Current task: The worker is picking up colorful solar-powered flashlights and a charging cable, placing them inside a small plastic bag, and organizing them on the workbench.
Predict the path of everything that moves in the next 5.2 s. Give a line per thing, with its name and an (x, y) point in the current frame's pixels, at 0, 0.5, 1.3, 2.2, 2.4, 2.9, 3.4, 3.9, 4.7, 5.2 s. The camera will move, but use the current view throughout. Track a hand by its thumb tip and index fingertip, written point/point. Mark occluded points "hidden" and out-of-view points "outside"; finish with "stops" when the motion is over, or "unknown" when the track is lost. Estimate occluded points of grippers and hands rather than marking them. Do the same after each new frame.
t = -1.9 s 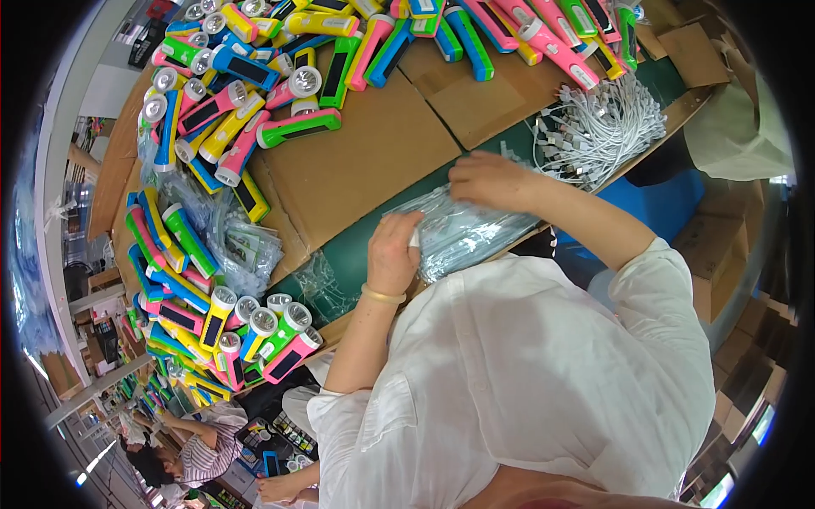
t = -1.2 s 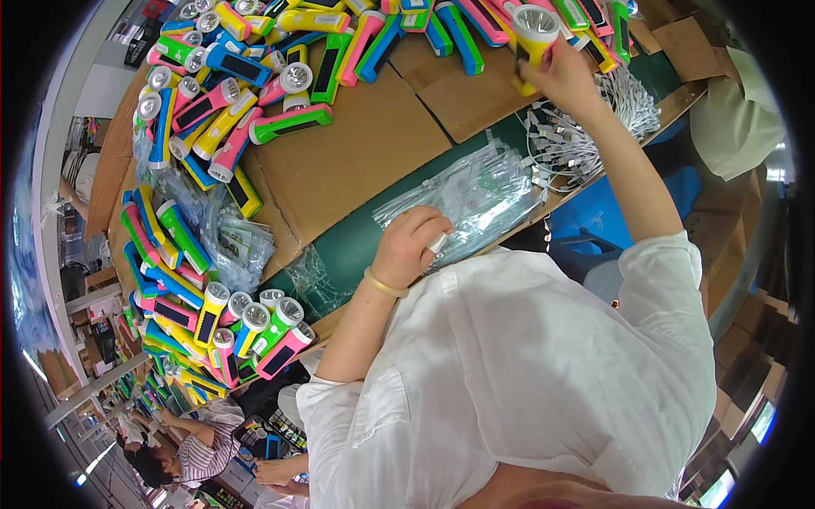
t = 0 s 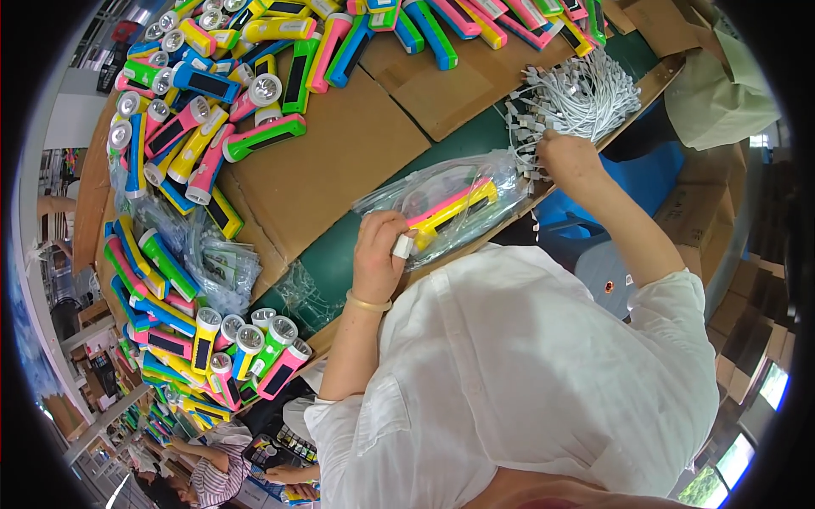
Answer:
yellow and pink flashlight: (451, 210) (449, 210) (449, 212) (450, 212) (449, 212) (449, 212) (432, 223) (432, 238) (447, 45) hidden
white charging cable: hidden (549, 134) (572, 39) (533, 19) (498, 30) (463, 136) (412, 206) hidden hidden hidden
clear plastic bag: (448, 204) (447, 202) (450, 202) (450, 202) (449, 203) (446, 203) (439, 213) (435, 207) (452, 38) hidden
right hand: (545, 158)/(549, 154) (554, 159)/(557, 158) (581, 51)/(577, 50) (538, 14)/(537, 23) outside (492, 117)/(513, 138) (439, 206)/(451, 198) (420, 234)/(420, 220) (510, 16)/(507, 24) (475, 16)/(465, 1)

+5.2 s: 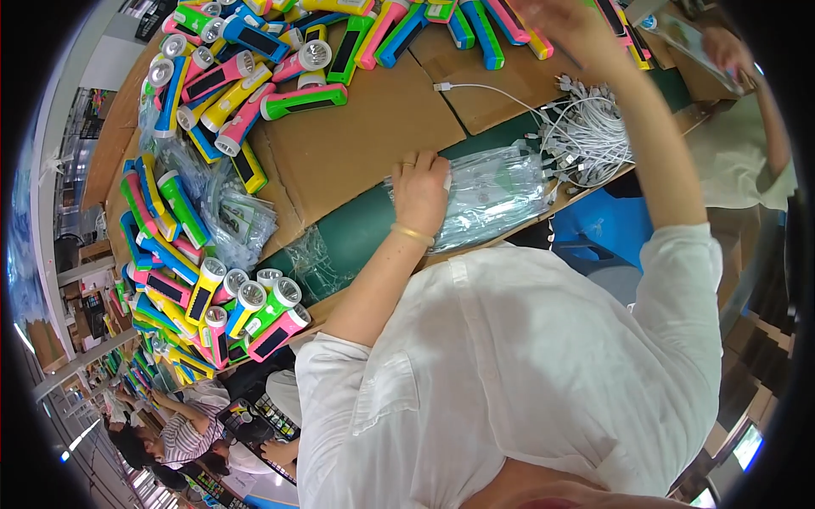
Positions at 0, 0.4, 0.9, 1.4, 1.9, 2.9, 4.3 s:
blue and green flashlight: (481, 33) (481, 33) (481, 33) (484, 27) (499, 81) (479, 197) (445, 214)
clear plastic bag: (484, 195) (481, 205) (474, 200) (482, 190) (483, 191) (473, 190) (459, 195)
left hand: (444, 175)/(443, 164) (430, 190)/(434, 181) (417, 202)/(415, 188) (433, 214)/(447, 200) (443, 218)/(463, 211) (436, 215)/(432, 207) (412, 211)/(410, 204)
right hand: (531, 25)/(524, 9) (473, 174)/(472, 165) (454, 185)/(444, 181) (481, 46)/(492, 29) (496, 119)/(489, 76) (535, 104)/(541, 96) (447, 209)/(449, 197)

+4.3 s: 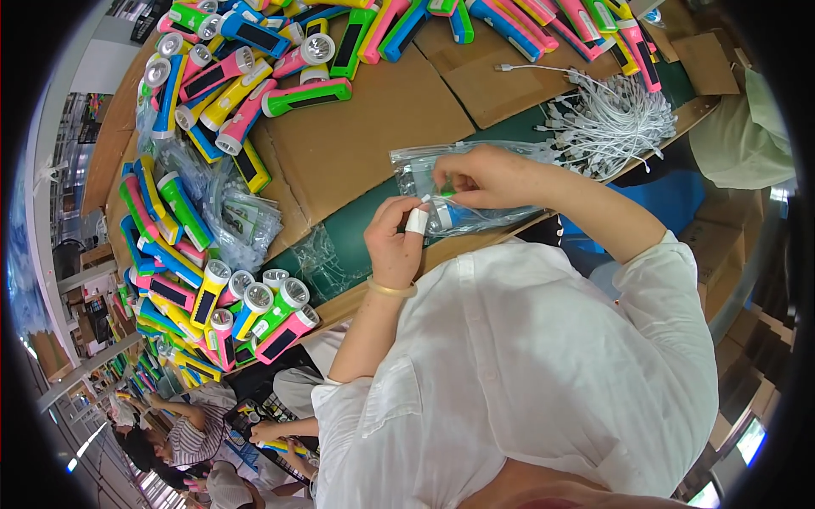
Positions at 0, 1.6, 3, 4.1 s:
pink and blue flashlight: (507, 25) (507, 25) (507, 25) (504, 73)
left hand: (421, 208)/(419, 201) (456, 152)/(457, 141) (420, 213)/(427, 202) (440, 220)/(455, 212)
right hand: (457, 205)/(458, 193) (511, 75)/(501, 53) (507, 118)/(504, 102) (506, 112)/(500, 77)

